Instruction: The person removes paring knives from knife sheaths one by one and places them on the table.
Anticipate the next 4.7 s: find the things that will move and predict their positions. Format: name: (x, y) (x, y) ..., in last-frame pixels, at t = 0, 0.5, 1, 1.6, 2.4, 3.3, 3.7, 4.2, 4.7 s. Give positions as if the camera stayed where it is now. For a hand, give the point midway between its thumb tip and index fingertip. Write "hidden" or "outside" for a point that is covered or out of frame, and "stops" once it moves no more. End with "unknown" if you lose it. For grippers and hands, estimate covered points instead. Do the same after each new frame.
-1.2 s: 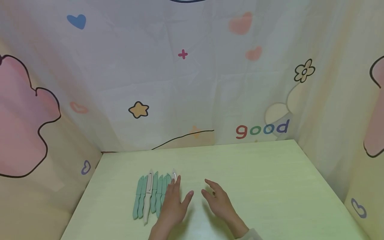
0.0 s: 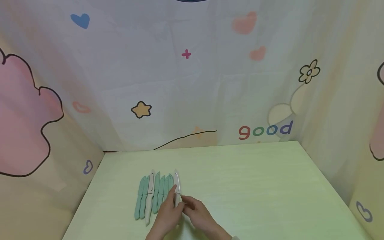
white-handled paring knife: (178, 198) (180, 198) (181, 197) (184, 197) (185, 196) (195, 194) (201, 194) (208, 194) (214, 195)
white knife sheath: (177, 181) (177, 181) (179, 181) (182, 180) (182, 176) (193, 172) (199, 172) (206, 173) (212, 173)
left hand: (181, 187) (184, 187) (186, 185) (184, 187) (184, 186) (196, 186) (202, 187) (207, 188) (213, 189)
right hand: (183, 196) (185, 196) (185, 196) (187, 193) (189, 192) (198, 190) (204, 189) (209, 190) (214, 190)

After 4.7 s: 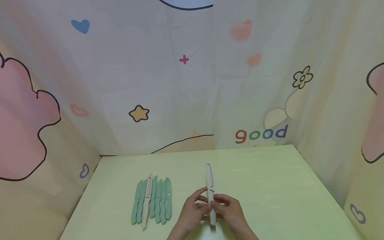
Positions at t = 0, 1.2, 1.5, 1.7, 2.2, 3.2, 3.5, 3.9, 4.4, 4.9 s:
left hand: (210, 192) (213, 193) (212, 192) (211, 189) (212, 178) stops

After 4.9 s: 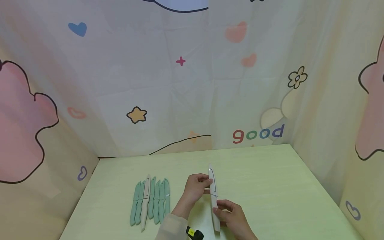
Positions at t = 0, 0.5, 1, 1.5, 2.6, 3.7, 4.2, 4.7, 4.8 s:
white knife sheath: (212, 181) (210, 178) (208, 174) (207, 171) (198, 166) (208, 184) (211, 192) (211, 196) (212, 196)
left hand: (212, 175) (210, 171) (208, 169) (207, 166) (199, 161) (208, 178) (211, 185) (211, 188) (211, 189)
right hand: (212, 200) (211, 204) (211, 208) (211, 210) (213, 211) (216, 202) (218, 200) stops

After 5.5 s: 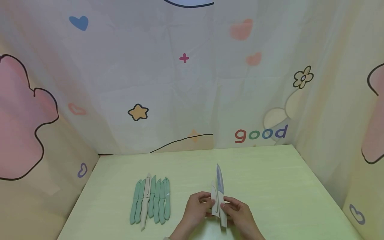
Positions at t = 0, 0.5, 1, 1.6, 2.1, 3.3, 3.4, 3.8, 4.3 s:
white-handled paring knife: (221, 195) (221, 195) (223, 192) (224, 183) (225, 176) (225, 170) stops
white knife sheath: (215, 201) (215, 199) (216, 196) (218, 186) (219, 179) (218, 170) (217, 170) (219, 168) (220, 168)
left hand: (214, 193) (215, 192) (216, 190) (217, 182) (218, 176) (217, 168) stops
right hand: (220, 195) (220, 196) (222, 194) (223, 185) (225, 179) (226, 171) stops

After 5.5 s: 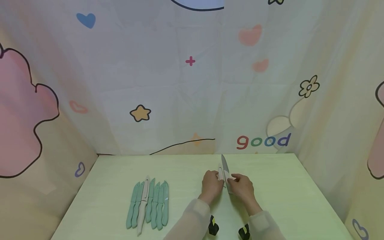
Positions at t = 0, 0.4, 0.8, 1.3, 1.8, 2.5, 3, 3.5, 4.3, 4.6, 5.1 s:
mint green sheathed knife: (166, 203) (166, 203) (166, 203) (166, 203) (166, 203) (166, 203) (166, 203) (168, 202) (171, 202) (173, 203) (175, 202)
left hand: (219, 173) (218, 175) (214, 180) (204, 189) (197, 199) (179, 201) (176, 202) stops
right hand: (229, 173) (223, 176) (216, 181) (205, 191) (197, 199) (186, 202) (180, 201) (177, 202) (180, 202) stops

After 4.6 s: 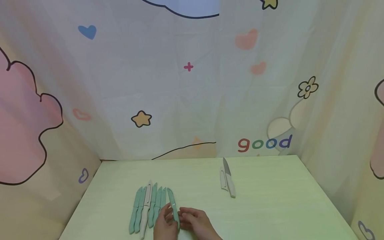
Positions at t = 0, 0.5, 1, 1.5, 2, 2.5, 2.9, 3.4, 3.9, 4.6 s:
mint green sheathed knife: (174, 207) (176, 206) (181, 204) (186, 202) (190, 202) (198, 200) (203, 199) (210, 199) (213, 198) (214, 199)
left hand: (175, 207) (178, 207) (184, 206) (188, 203) (192, 203) (199, 202) (203, 200) (210, 200) (212, 199) (213, 200)
right hand: (183, 206) (185, 205) (190, 203) (194, 201) (196, 200) (201, 198) (205, 198) (211, 198) (214, 197) (214, 198)

